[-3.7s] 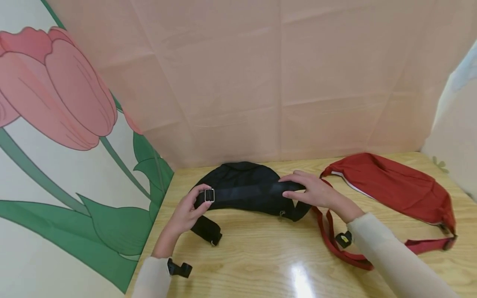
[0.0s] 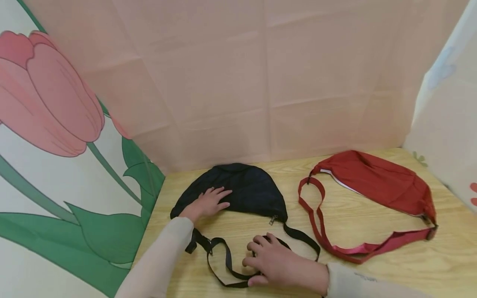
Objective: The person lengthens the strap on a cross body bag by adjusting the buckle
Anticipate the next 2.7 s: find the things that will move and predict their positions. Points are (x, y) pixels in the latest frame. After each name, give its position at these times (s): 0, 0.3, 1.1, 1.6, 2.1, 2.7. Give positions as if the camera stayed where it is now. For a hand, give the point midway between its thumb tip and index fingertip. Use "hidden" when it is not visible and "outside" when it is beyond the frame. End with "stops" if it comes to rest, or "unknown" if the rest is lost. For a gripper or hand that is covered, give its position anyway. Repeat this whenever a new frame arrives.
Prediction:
black crossbody bag: (235, 189) (227, 189) (196, 187) (190, 189) (185, 185) (184, 195)
left hand: (239, 198) (230, 201) (204, 200) (199, 201) (215, 186) (282, 186)
right hand: (255, 275) (262, 280) (283, 276) (293, 272) (298, 250) (349, 223)

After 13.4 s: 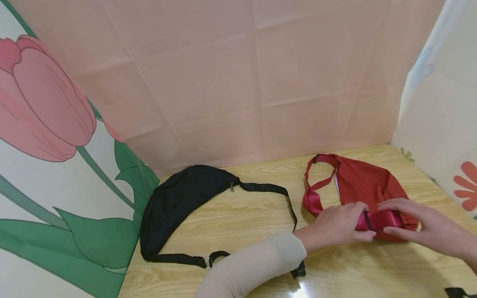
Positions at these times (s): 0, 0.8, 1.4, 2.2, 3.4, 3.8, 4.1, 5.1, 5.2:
right hand: (390, 222) (392, 222) (391, 220) (389, 221) (402, 217) (392, 218) (388, 221) (382, 224) (382, 224)

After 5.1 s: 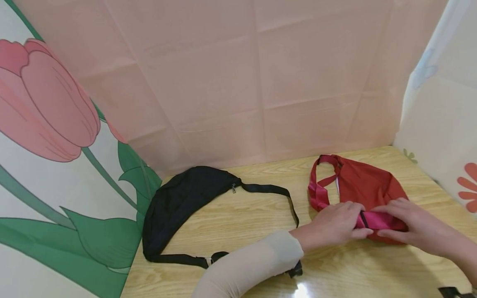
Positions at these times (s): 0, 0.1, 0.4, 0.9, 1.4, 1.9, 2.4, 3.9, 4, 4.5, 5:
left hand: (376, 225) (377, 225) (375, 223) (374, 223) (374, 222) (373, 224) (366, 229) (345, 215) (344, 212) (340, 201) (338, 200)
right hand: (385, 226) (385, 225) (392, 223) (387, 223) (386, 222) (385, 222) (393, 198) (385, 194) (386, 194) (388, 194) (367, 205)

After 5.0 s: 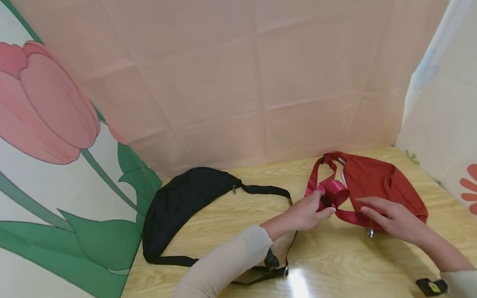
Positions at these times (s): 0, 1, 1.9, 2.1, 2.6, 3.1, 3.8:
red crossbody bag: (379, 183) (379, 182) (383, 180) (383, 180) (386, 179) stops
left hand: (339, 201) (342, 209) stops
right hand: (368, 206) (364, 210) (373, 215) (375, 215) (382, 215) (388, 214) (396, 210)

